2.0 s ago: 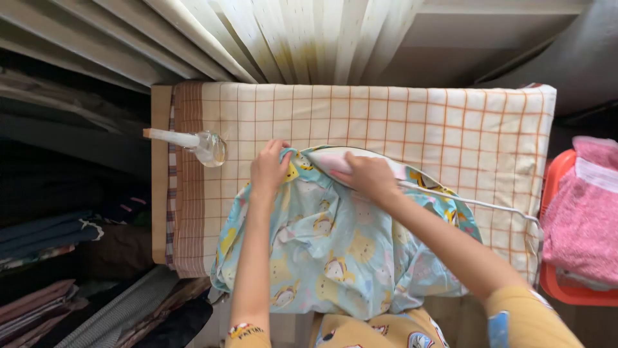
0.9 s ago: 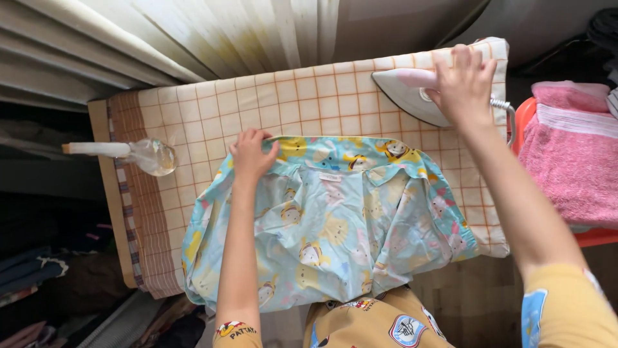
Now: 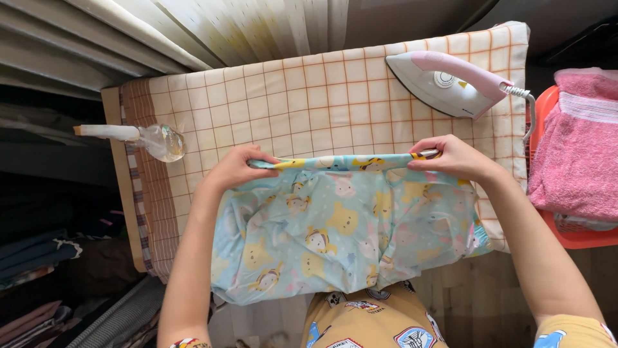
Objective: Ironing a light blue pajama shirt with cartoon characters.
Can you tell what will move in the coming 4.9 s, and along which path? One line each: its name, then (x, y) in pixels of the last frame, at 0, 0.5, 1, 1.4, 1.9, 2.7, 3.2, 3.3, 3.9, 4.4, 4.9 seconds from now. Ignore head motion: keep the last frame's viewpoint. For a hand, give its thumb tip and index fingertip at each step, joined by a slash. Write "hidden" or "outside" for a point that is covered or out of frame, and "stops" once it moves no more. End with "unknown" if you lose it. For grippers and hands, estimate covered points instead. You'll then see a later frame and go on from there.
light blue cartoon pajama shirt: (343, 224) (335, 216) (324, 184) (324, 184) (316, 191) (294, 188) (297, 192) (296, 191) (294, 178) (317, 182) (318, 182)
left hand: (275, 176)/(277, 163) (225, 153)/(198, 151) (194, 222)/(173, 222) (185, 257)/(172, 257) (197, 261)/(194, 259) (362, 156)/(358, 160) (272, 112)/(287, 106) (278, 114)/(289, 111) (236, 142)/(216, 122) (338, 235)/(331, 212) (307, 174)/(288, 168)
right hand: (411, 165)/(408, 163) (436, 163)/(463, 153) (465, 185)/(472, 178) (490, 218)/(503, 221) (445, 204)/(462, 189) (364, 265)/(359, 242) (358, 301)/(358, 263) (343, 326)/(339, 312) (405, 139)/(398, 136) (400, 192)/(405, 187) (353, 216)/(357, 212)

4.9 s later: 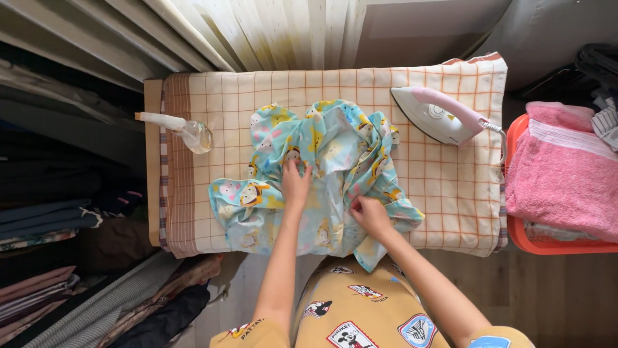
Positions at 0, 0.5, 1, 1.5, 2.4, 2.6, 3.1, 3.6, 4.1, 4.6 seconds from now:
light blue cartoon pajama shirt: (321, 179) (344, 185) (343, 190) (339, 180) (333, 172) (336, 174) (337, 174) (336, 168) stops
left hand: (312, 167)/(295, 161) (250, 144)/(258, 157) (158, 144)/(144, 147) (131, 143)/(138, 143) (316, 195)/(312, 189) (325, 197)/(320, 197) (336, 179)/(336, 177) (339, 174)/(339, 171) (342, 177)/(344, 174) (348, 168)/(346, 167)
right hand: (350, 210)/(354, 206) (525, 127)/(515, 131) (570, 113)/(564, 111) (598, 108)/(578, 119) (354, 195)/(357, 190) (354, 197)/(359, 195) (344, 180)/(347, 178) (349, 171)/(351, 167) (351, 174)/(348, 171) (353, 163)/(352, 163)

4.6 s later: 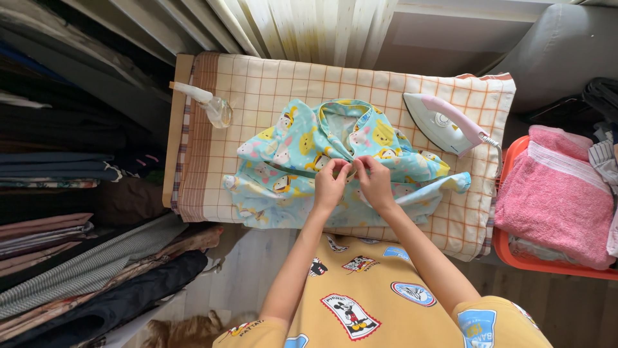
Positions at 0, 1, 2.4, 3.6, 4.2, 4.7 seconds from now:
left hand: (349, 166)/(347, 165) (321, 198)/(314, 195) (349, 183)/(346, 176) (350, 183)/(347, 181) (348, 179)/(347, 178) (345, 175)/(344, 176)
right hand: (355, 162)/(355, 162) (380, 184)/(385, 181) (359, 181)/(358, 180) (350, 180)/(354, 178) (358, 175)/(354, 176) (356, 174)/(351, 175)

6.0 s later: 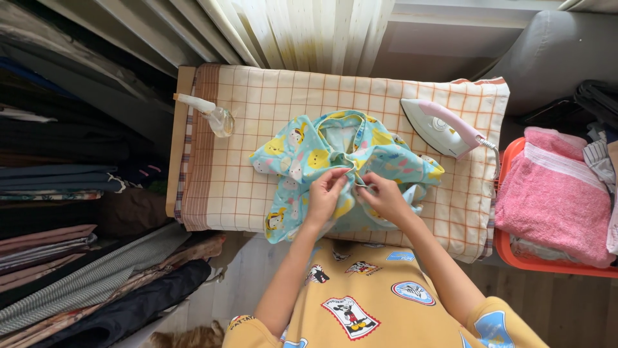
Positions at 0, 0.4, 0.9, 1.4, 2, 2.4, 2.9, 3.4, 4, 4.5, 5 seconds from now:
light blue cartoon pajama shirt: (338, 172) (339, 176) (359, 114) (338, 133) (339, 131) (342, 134) (341, 132) (341, 132) (335, 129) (328, 128) (316, 124)
left hand: (346, 178)/(349, 170) (315, 178)/(307, 171) (307, 96)/(300, 98) (346, 163)/(348, 160) (358, 173)/(355, 174) (351, 173)/(348, 172) (357, 176)/(354, 169) (345, 174)/(352, 173) (358, 180)/(354, 178) (348, 176)/(347, 177) (338, 184)/(335, 175)
right hand: (359, 190)/(361, 185) (400, 177)/(402, 172) (458, 97)/(467, 113) (348, 193)/(347, 187) (361, 170)/(361, 169) (390, 156)/(394, 159) (366, 172)/(365, 171) (363, 174)/(362, 171) (361, 174)/(360, 174) (357, 172)/(355, 169) (337, 187)/(322, 167)

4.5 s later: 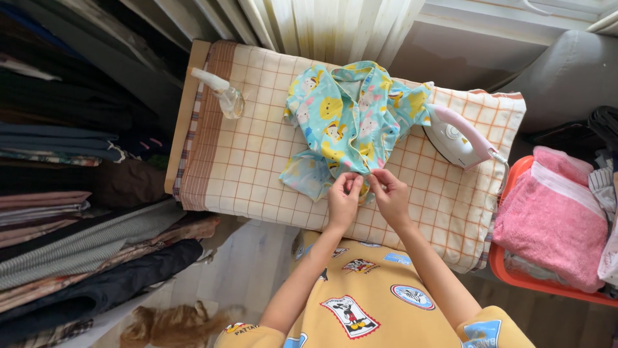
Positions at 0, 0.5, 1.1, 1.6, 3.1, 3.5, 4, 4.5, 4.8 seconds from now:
light blue cartoon pajama shirt: (348, 128) (338, 122) (346, 129) (355, 139) (355, 145) (357, 142) (356, 143) (357, 143) (361, 141)
left hand: (361, 179)/(359, 180) (349, 186)/(348, 176) (349, 178)/(352, 173) (362, 180)/(365, 179) (363, 212)/(364, 212) (371, 215)/(370, 209) (365, 205)/(369, 203) (363, 207)/(370, 205) (362, 202)/(369, 202)
right hand: (370, 176)/(368, 173) (349, 189)/(339, 167) (375, 174)/(373, 174) (370, 185)/(371, 172) (381, 216)/(376, 212) (382, 211)/(378, 207) (377, 204)/(373, 198) (368, 204)/(378, 206) (366, 199)/(372, 195)

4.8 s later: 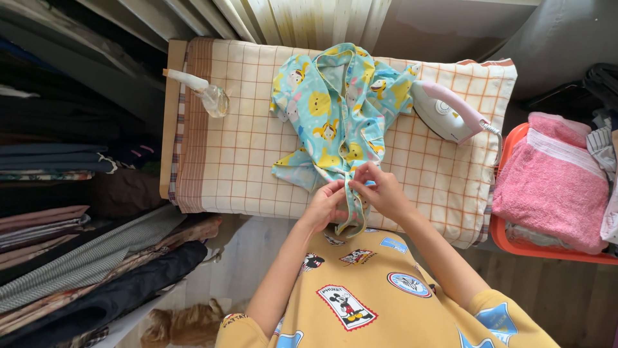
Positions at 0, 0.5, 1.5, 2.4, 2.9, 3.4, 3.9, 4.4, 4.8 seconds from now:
light blue cartoon pajama shirt: (338, 126) (334, 123) (338, 124) (334, 145) (339, 137) (331, 140) (347, 161) (337, 168) (336, 169)
pink and white iron: (447, 111) (447, 111) (447, 111) (488, 111) (492, 99) stops
left hand: (348, 187)/(355, 186) (354, 183)/(354, 178) (354, 181)/(352, 178) (297, 93)/(290, 91) (290, 144)/(280, 145) (296, 143)/(263, 123) (288, 127)/(291, 128) (249, 128)/(245, 104) (261, 135)/(264, 134)
right hand: (351, 184)/(357, 179) (367, 182)/(366, 183) (363, 179)/(356, 182) (483, 128)/(501, 123) (360, 109)/(370, 100) (324, 96)/(327, 94) (393, 123)/(392, 119) (393, 159)/(396, 138) (413, 132)/(412, 135)

